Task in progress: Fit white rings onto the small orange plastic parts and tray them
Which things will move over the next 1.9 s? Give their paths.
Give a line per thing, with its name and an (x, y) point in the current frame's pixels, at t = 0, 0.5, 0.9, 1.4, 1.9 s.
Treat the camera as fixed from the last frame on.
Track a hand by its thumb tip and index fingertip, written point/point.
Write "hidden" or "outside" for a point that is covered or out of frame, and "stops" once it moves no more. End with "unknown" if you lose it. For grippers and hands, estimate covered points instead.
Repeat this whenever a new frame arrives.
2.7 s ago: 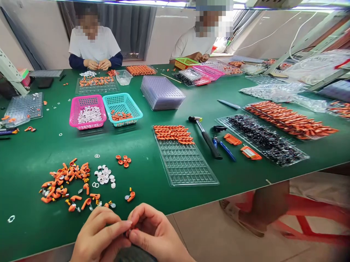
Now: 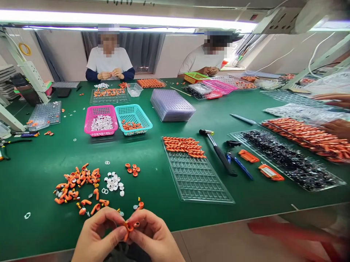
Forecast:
left hand: (126, 226)/(123, 226) (125, 229)/(127, 231) (127, 230)/(131, 235) (128, 228)/(130, 233) (131, 223)/(125, 225)

